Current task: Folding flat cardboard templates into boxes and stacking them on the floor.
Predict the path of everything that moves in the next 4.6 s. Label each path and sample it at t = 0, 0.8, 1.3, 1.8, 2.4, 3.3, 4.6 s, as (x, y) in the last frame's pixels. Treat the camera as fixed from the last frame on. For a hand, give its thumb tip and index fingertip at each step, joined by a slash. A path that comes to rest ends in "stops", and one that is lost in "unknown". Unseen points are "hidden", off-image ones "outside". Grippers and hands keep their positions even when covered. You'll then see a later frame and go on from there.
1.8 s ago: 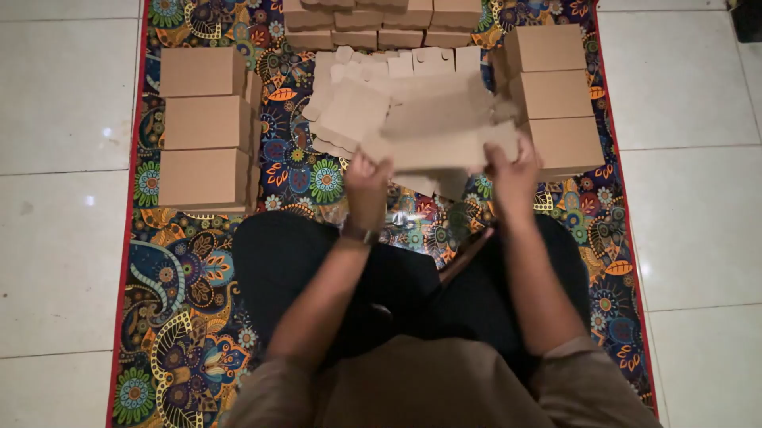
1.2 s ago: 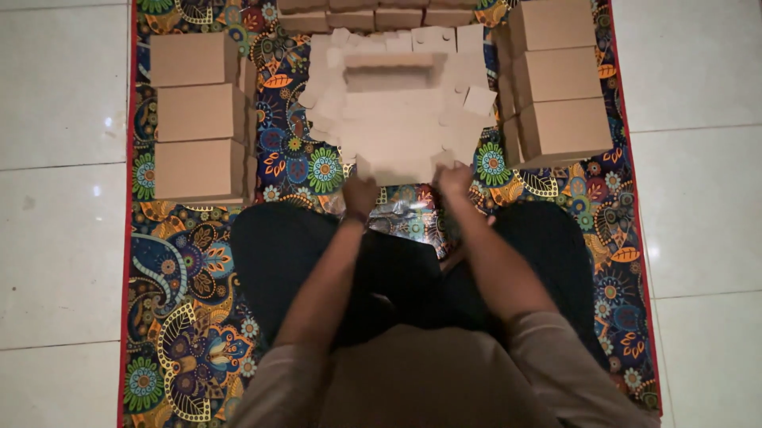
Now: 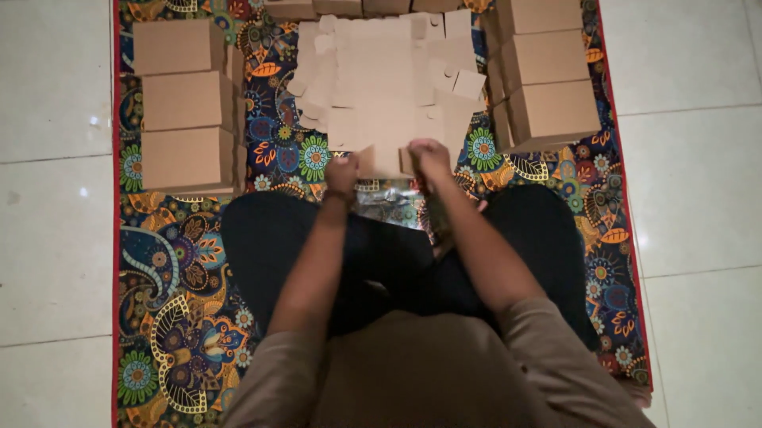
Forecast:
flat brown cardboard box template: (381, 101) (380, 122) (379, 128) (371, 143) (381, 169) (387, 177) (386, 202)
left hand: (359, 158)/(358, 167) (376, 176)/(368, 152) (369, 175)/(370, 168) (354, 160)/(347, 155) (365, 191)/(366, 179) (362, 172)/(358, 154) (361, 161)/(334, 141)
right hand: (411, 155)/(410, 159) (403, 171)/(404, 158) (397, 161)/(400, 166) (413, 160)/(428, 150) (403, 172)/(402, 173) (406, 175)/(407, 142) (411, 158)/(404, 134)

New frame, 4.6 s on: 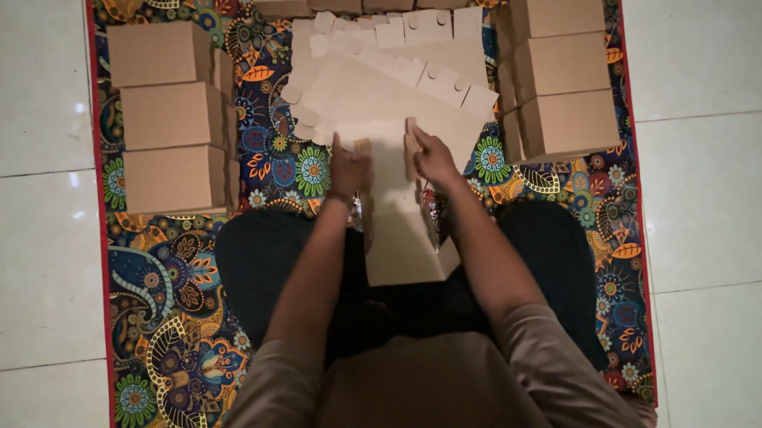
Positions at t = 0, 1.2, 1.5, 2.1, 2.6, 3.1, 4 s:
flat brown cardboard box template: (391, 200) (395, 204) (396, 174) (400, 125) (397, 130) (395, 129) (392, 137)
left hand: (365, 155)/(336, 133) (375, 166)/(364, 141) (354, 133)/(348, 102) (374, 198)/(379, 173) (368, 206)/(364, 190) (372, 159)/(381, 147) (366, 189)/(368, 159)
right hand: (418, 154)/(411, 128) (405, 173)/(410, 137) (432, 143)/(437, 119) (412, 227)/(400, 186) (419, 204)/(422, 190) (413, 166)/(412, 162) (414, 206)/(400, 170)

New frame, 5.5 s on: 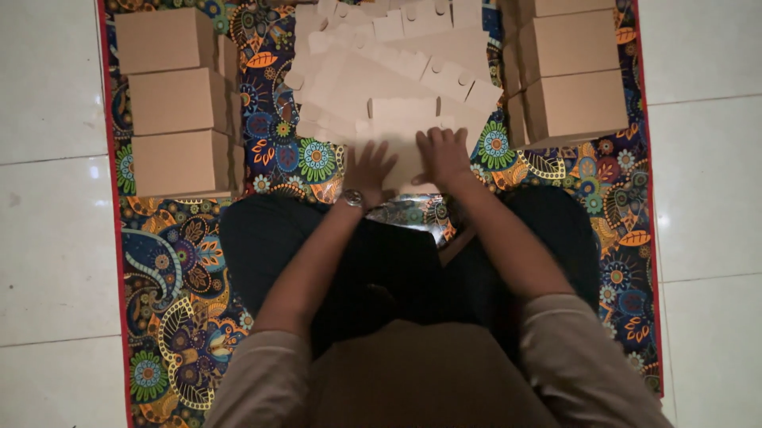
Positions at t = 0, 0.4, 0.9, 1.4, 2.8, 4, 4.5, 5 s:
flat brown cardboard box template: (405, 152) (399, 163) (378, 172) (374, 178) (380, 167) (402, 164) (390, 162) (390, 144)
left hand: (395, 194)/(394, 157) (378, 155)/(352, 122) (354, 165)/(323, 134) (323, 180)/(315, 161) (370, 151)/(358, 154) (363, 161)/(367, 159) (365, 158)/(360, 153) (353, 153)/(350, 149)
right hand: (417, 183)/(420, 138) (417, 163)/(416, 156) (389, 175)/(396, 169) (435, 144)/(446, 131) (401, 174)/(401, 151) (455, 126)/(457, 98) (431, 146)/(423, 121) (463, 154)/(459, 126)

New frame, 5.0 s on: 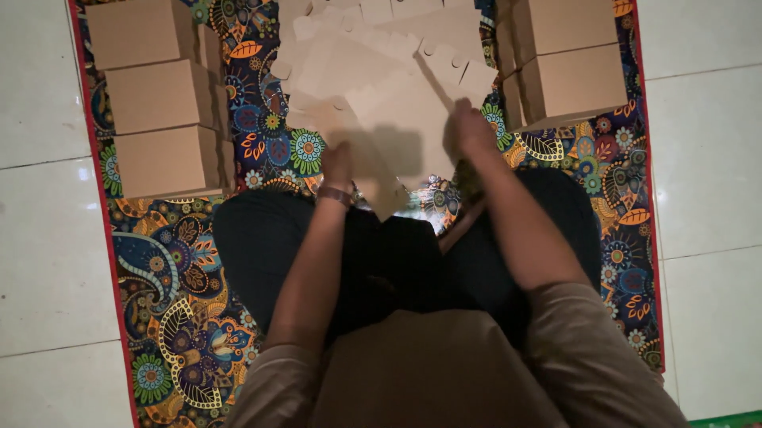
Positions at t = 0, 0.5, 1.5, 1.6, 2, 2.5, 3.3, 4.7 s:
flat brown cardboard box template: (387, 131) (382, 133) (351, 93) (352, 93) (367, 92) (371, 99) (381, 120) (375, 129)
left hand: (349, 143)/(346, 139) (350, 141)/(344, 138) (334, 151)/(327, 143) (344, 152)/(336, 142) (335, 154)/(309, 142) (372, 171)/(375, 139) (350, 143)/(345, 124) (356, 98)/(344, 83)
right hand: (462, 138)/(456, 108) (438, 136)/(436, 111) (400, 139)/(427, 129) (395, 141)/(420, 126) (437, 136)/(446, 112) (401, 159)/(395, 127) (440, 113)/(431, 122) (363, 81)/(374, 83)

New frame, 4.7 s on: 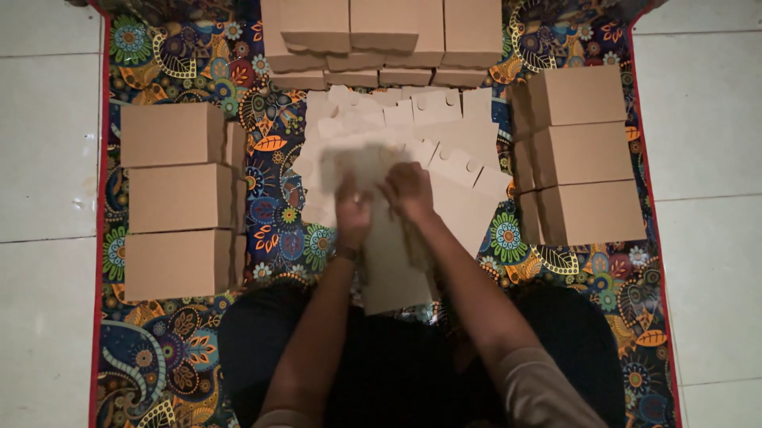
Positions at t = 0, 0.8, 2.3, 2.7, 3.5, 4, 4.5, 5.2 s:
flat brown cardboard box template: (387, 226) (382, 221) (383, 190) (386, 190) (391, 200) (400, 193) (401, 196) (403, 199)
left hand: (370, 195)/(360, 181) (357, 183)/(347, 156) (355, 250)/(356, 245) (362, 245)/(357, 240) (357, 234)/(353, 235) (377, 255)/(376, 253) (376, 257)/(376, 263) (383, 259)/(387, 266)
right hand: (380, 183)/(389, 183) (387, 158)/(393, 141) (448, 382)/(446, 377) (445, 384)/(448, 372) (376, 308)/(382, 283) (381, 281)/(389, 274) (384, 273)/(384, 263) (386, 260)/(383, 262)

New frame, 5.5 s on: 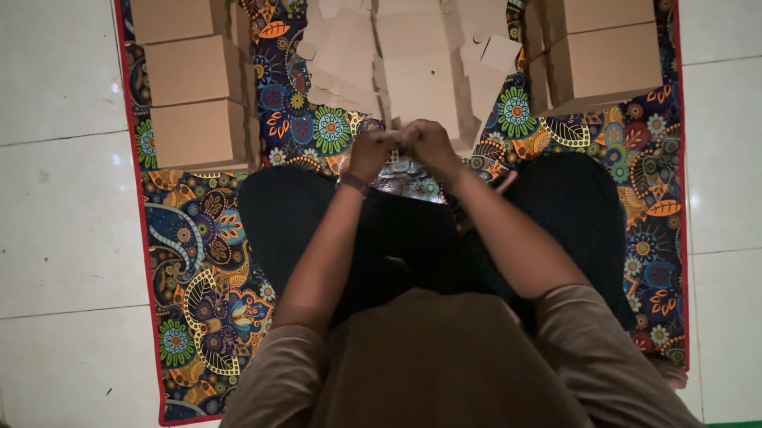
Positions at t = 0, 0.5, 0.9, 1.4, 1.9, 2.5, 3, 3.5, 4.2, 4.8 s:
flat brown cardboard box template: (419, 73) (415, 73) (425, 73) (397, 59) (394, 59) (391, 60) (391, 56) (391, 56) (390, 63) (391, 64)
left hand: (394, 136)/(397, 147) (398, 135)/(387, 150) (400, 141)/(391, 133) (359, 117)/(359, 102) (444, 144)/(433, 138) (438, 136)/(422, 140) (423, 127)/(416, 137) (419, 126)/(416, 137) (415, 120)/(420, 126) (424, 122)/(425, 124)
right hand: (397, 141)/(394, 143) (398, 147)/(393, 144) (394, 139)/(391, 139) (435, 107)/(449, 87) (431, 124)/(436, 124) (454, 121)/(462, 122) (431, 122)/(435, 119) (424, 130)/(431, 125) (431, 124)/(429, 122) (424, 134)/(430, 132)

